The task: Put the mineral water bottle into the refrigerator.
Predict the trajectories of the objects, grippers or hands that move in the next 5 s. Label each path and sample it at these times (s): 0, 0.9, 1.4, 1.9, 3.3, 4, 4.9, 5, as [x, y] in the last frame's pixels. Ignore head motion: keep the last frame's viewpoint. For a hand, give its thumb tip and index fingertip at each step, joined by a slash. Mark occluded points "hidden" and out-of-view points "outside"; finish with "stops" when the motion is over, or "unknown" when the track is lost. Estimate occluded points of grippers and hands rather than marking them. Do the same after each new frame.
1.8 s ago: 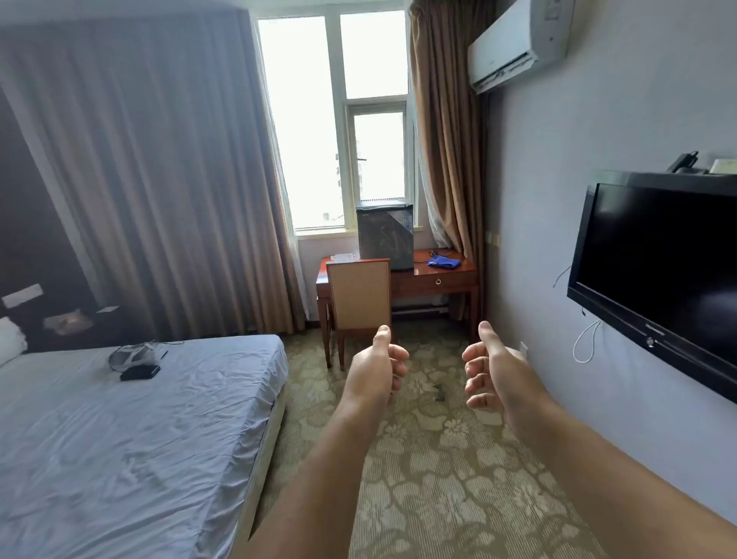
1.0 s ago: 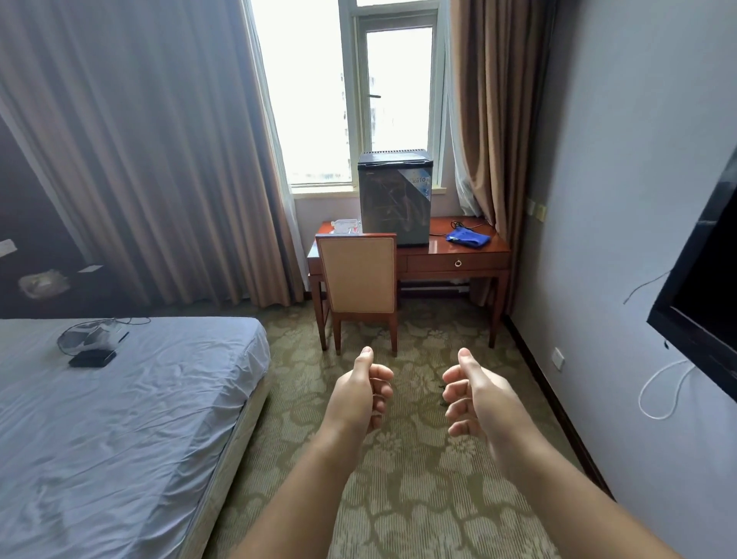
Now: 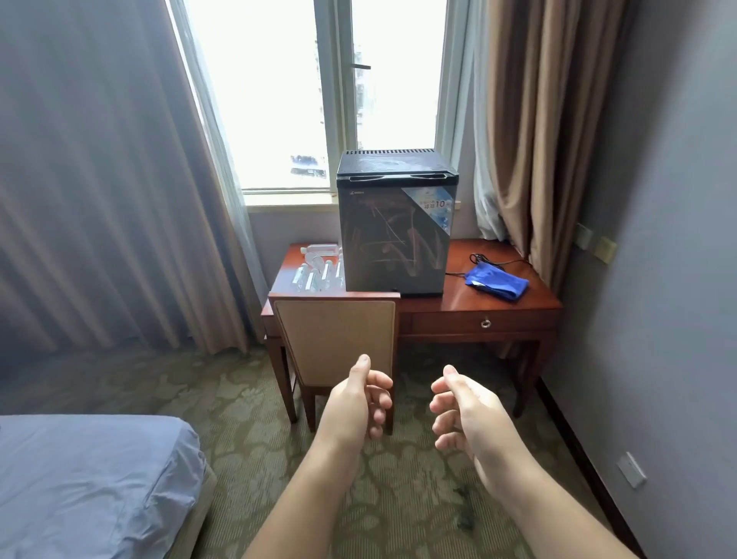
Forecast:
wooden chair with tan upholstery: [334, 346] [334, 346] [334, 346] [334, 346] [347, 357] [335, 385] [284, 430] [284, 430]
black mini fridge door: [396, 235] [396, 235] [396, 235] [396, 235] [392, 215] [399, 220] [401, 236] [402, 238]
left hand: [366, 358]/[389, 387] [338, 253]/[345, 261] [343, 209]/[335, 212] [348, 212]/[344, 217] [320, 305]/[332, 300] [316, 335]/[327, 328] [215, 402]/[250, 379] [219, 394]/[253, 374]
right hand: [446, 369]/[430, 394] [371, 245]/[367, 254] [375, 214]/[376, 220] [376, 219]/[376, 225] [326, 199]/[324, 197] [340, 210]/[333, 205] [361, 218]/[357, 219] [368, 216]/[363, 217]

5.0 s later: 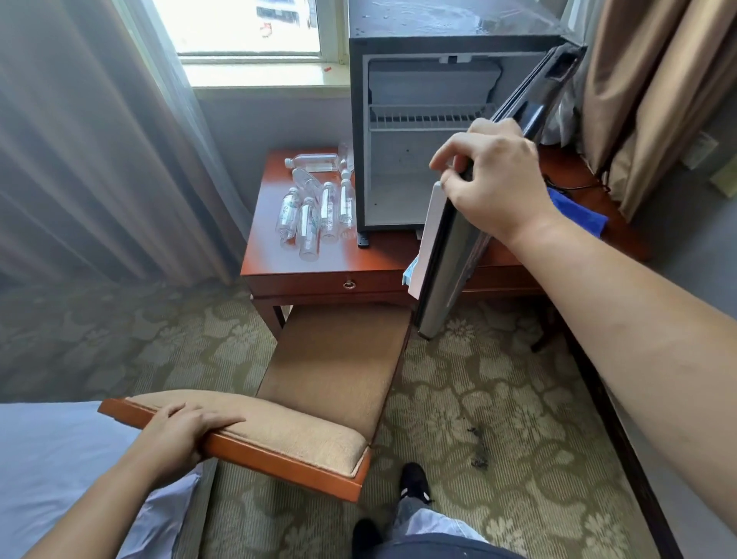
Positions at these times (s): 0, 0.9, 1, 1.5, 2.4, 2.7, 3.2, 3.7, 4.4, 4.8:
wooden chair with tan upholstery: [290, 413] [341, 391] stops
black mini fridge door: [489, 196] [550, 258] stops
clear bottle with white calligraphy label: [307, 228] [307, 228] [307, 228] [307, 228] [303, 226] [316, 242] [339, 215] [398, 227] [428, 207] [432, 186]
clear bottle with white cap: [328, 210] [328, 210] [328, 210] [328, 210] [328, 210] [328, 210] [328, 210] [325, 200] [352, 234] [404, 188]
left hand: [193, 468]/[242, 421] [441, 218]/[450, 213] [435, 216]/[441, 208] [392, 203]/[394, 199] [320, 234]/[299, 237] [330, 244]/[324, 251] [332, 222]/[335, 223] [332, 206]/[312, 211] [368, 248]/[353, 247] [415, 205]/[398, 199]
right hand: [444, 167]/[432, 167] [494, 149]/[488, 153] [475, 163]/[470, 165] [439, 170]/[440, 170] [404, 206]/[402, 207] [397, 210]/[394, 213] [336, 211]/[343, 203] [399, 233]/[400, 215] [420, 215]/[432, 198] [422, 196]/[435, 180]

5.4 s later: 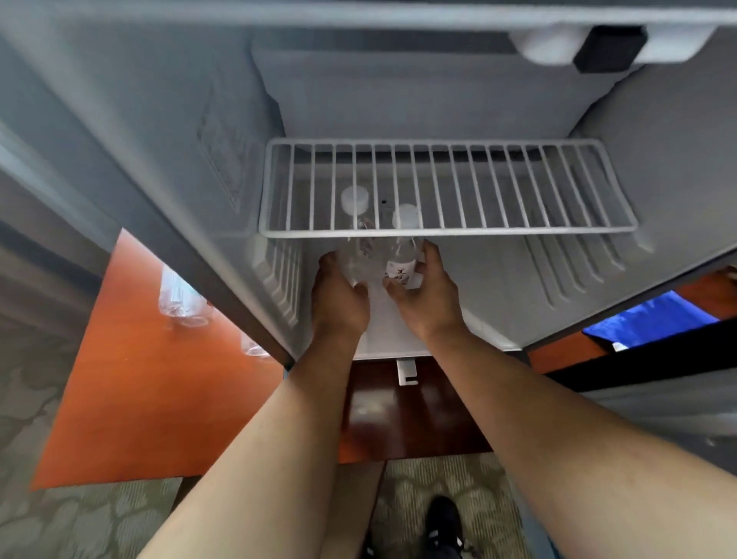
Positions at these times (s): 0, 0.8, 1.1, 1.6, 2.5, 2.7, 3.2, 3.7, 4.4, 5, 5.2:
clear bottle with white calligraphy label: [402, 251] [372, 212] [371, 210] [369, 220] stops
clear bottle with white cap: [357, 236] [324, 213] stops
clear bottle with red-logo label: [101, 350] [101, 350] [101, 350] [101, 350] [101, 350] [101, 350] [101, 350] [101, 350] [101, 350] [132, 349] [81, 339]
left hand: [359, 286]/[336, 260] [356, 269]/[315, 251] [348, 272]/[310, 254] [343, 358]/[335, 334] outside outside outside outside [106, 345]/[112, 337] [141, 357]/[146, 354] [83, 356]/[88, 352]
right hand: [386, 282]/[410, 245] [361, 240]/[386, 214] [356, 242]/[383, 209] [375, 322]/[381, 320] outside outside outside outside [99, 329]/[98, 330] [145, 354]/[141, 353] [85, 341]/[84, 340]

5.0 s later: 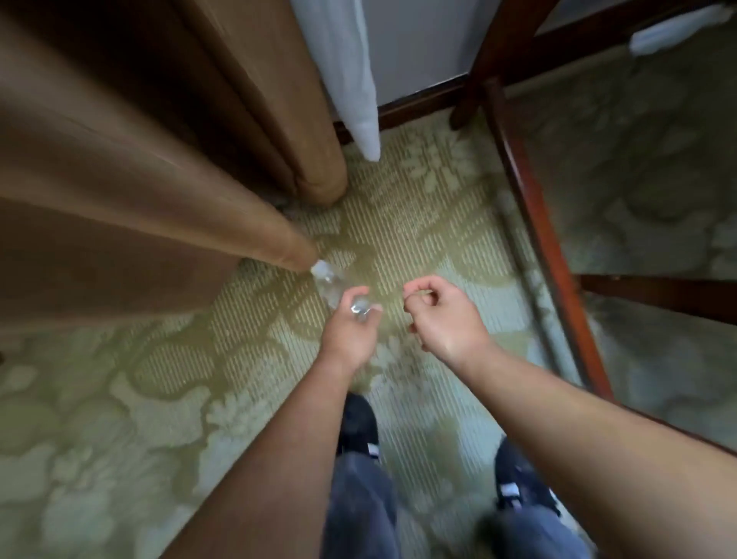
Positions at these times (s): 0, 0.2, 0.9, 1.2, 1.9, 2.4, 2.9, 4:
clear bottle with red-logo label: [341, 293] [404, 350] hidden hidden hidden hidden hidden hidden
left hand: [375, 305]/[370, 293] [470, 408]/[482, 391] unknown
right hand: [409, 297]/[402, 299] [489, 364]/[491, 365] unknown

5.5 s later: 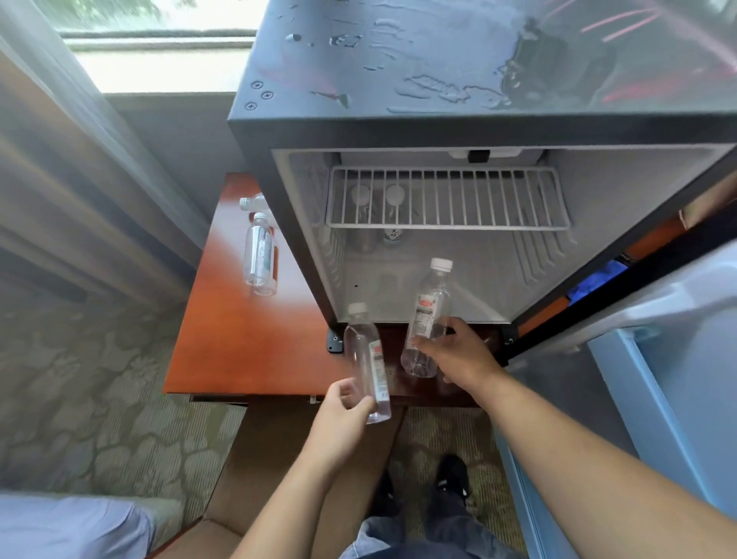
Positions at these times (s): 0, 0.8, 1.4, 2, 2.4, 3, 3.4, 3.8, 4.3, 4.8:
clear bottle with red-logo label: [427, 319] [453, 268] [455, 256] [458, 226] [459, 217] [465, 214] stops
clear bottle with red-logo label: [367, 363] [426, 265] [423, 254] [423, 217] stops
clear bottle with white and blue label: [260, 251] [260, 251] [260, 251] [260, 251] [260, 251] [260, 251] [260, 251] [260, 251] [251, 248] [231, 310]
left hand: [376, 397]/[361, 379] [417, 299]/[406, 266] [425, 280]/[407, 249] [430, 267]/[408, 247] [425, 266]/[409, 245] [411, 294]/[403, 276] [331, 333]/[339, 325] [266, 302]/[264, 289] [274, 282]/[271, 268] [255, 333]/[246, 330]
right hand: [413, 336]/[430, 321] [436, 290]/[460, 281] [442, 278]/[460, 260] [441, 249]/[461, 239] [448, 237]/[472, 221] [429, 274]/[437, 272] [329, 314]/[326, 321] [250, 292]/[256, 284] [263, 275]/[271, 264] [258, 313]/[268, 307]

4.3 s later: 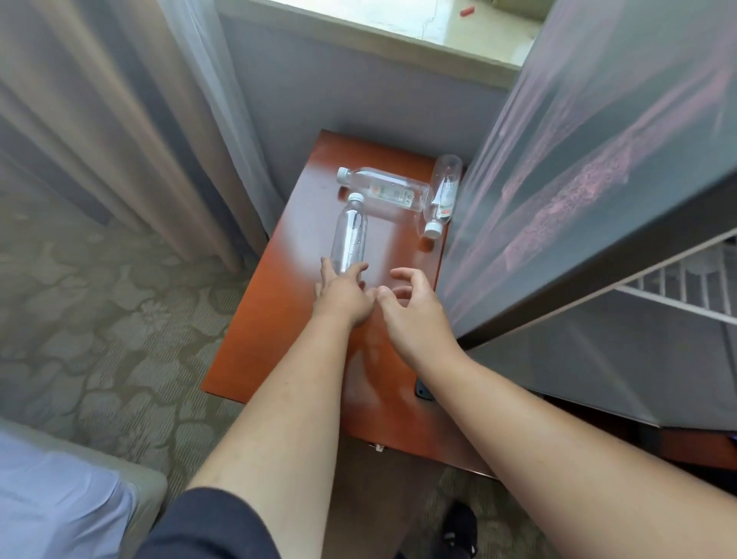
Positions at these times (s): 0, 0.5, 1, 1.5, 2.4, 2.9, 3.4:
clear bottle with white and blue label: [349, 236] [331, 325] [466, 444] [580, 364] [639, 335] [675, 322] [676, 302]
left hand: [370, 289]/[366, 267] [356, 364]/[347, 359] [453, 531]/[422, 514] [558, 439]/[552, 379] [637, 355]/[668, 368] [680, 325]/[709, 341] [656, 323]/[684, 341]
right hand: [381, 287]/[389, 273] [376, 346]/[381, 335] [455, 499]/[468, 452] [549, 401]/[579, 365] [622, 356]/[652, 334] [642, 316]/[655, 317] [640, 302]/[641, 304]

